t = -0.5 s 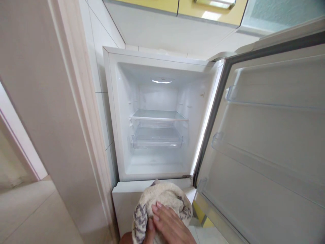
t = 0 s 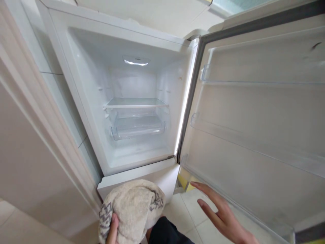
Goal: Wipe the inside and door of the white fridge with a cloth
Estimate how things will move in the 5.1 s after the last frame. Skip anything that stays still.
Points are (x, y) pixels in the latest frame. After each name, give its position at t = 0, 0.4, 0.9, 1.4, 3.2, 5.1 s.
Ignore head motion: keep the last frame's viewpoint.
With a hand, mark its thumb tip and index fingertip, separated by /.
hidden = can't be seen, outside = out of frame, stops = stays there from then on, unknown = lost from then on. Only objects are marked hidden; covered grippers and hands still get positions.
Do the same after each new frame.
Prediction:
beige patterned cloth: (141, 201) (135, 211) (144, 216) (145, 171) hidden hidden
right hand: (200, 203)/(193, 186) (226, 215)/(217, 201) outside/(152, 200) (147, 179)/(148, 162) (116, 144)/(119, 143) unknown

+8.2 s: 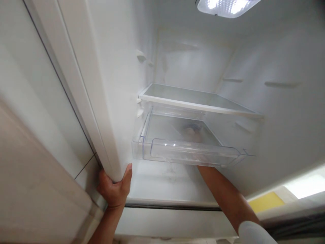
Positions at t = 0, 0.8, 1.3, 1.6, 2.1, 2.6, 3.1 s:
beige patterned cloth: hidden hidden (199, 180) (200, 209) outside hidden hidden
left hand: (130, 164)/(113, 168) (132, 163)/(117, 164) (132, 162)/(118, 162) (132, 161)/(117, 160) (134, 163)/(118, 166) (117, 208)/(119, 201) unknown

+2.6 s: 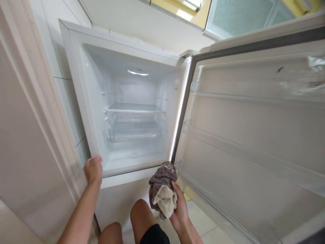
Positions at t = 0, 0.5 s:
beige patterned cloth: (163, 190) (184, 193)
left hand: (97, 158)/(98, 158) (156, 173)/(156, 181)
right hand: (171, 182)/(164, 182) (190, 186)/(185, 181)

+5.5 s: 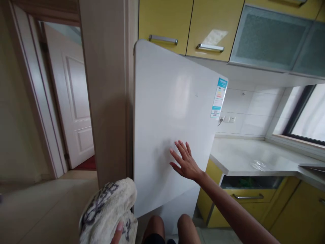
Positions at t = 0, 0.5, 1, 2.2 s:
white upper fridge door: (175, 129) (176, 125) (177, 122) (171, 121)
right hand: (172, 161)/(171, 150) (168, 146)/(163, 138) (167, 145)/(162, 136) (219, 162)/(222, 152)

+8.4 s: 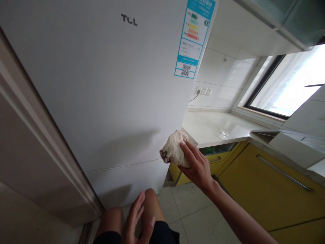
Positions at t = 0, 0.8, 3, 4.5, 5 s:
beige patterned cloth: (175, 149) (67, 188) outside hidden (141, 184)
white upper fridge door: (112, 88) (112, 88) hidden hidden (262, 115)
left hand: (148, 213)/(142, 196) (80, 194)/(46, 185) outside unknown
right hand: (179, 159)/(180, 142) (91, 229)/(87, 175) unknown

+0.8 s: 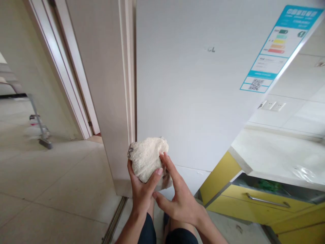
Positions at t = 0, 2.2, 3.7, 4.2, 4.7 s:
beige patterned cloth: (149, 160) (87, 215) hidden (186, 182) (244, 165)
white upper fridge door: (203, 88) hidden hidden outside outside
left hand: (157, 167)/(135, 154) (73, 221)/(74, 209) unknown

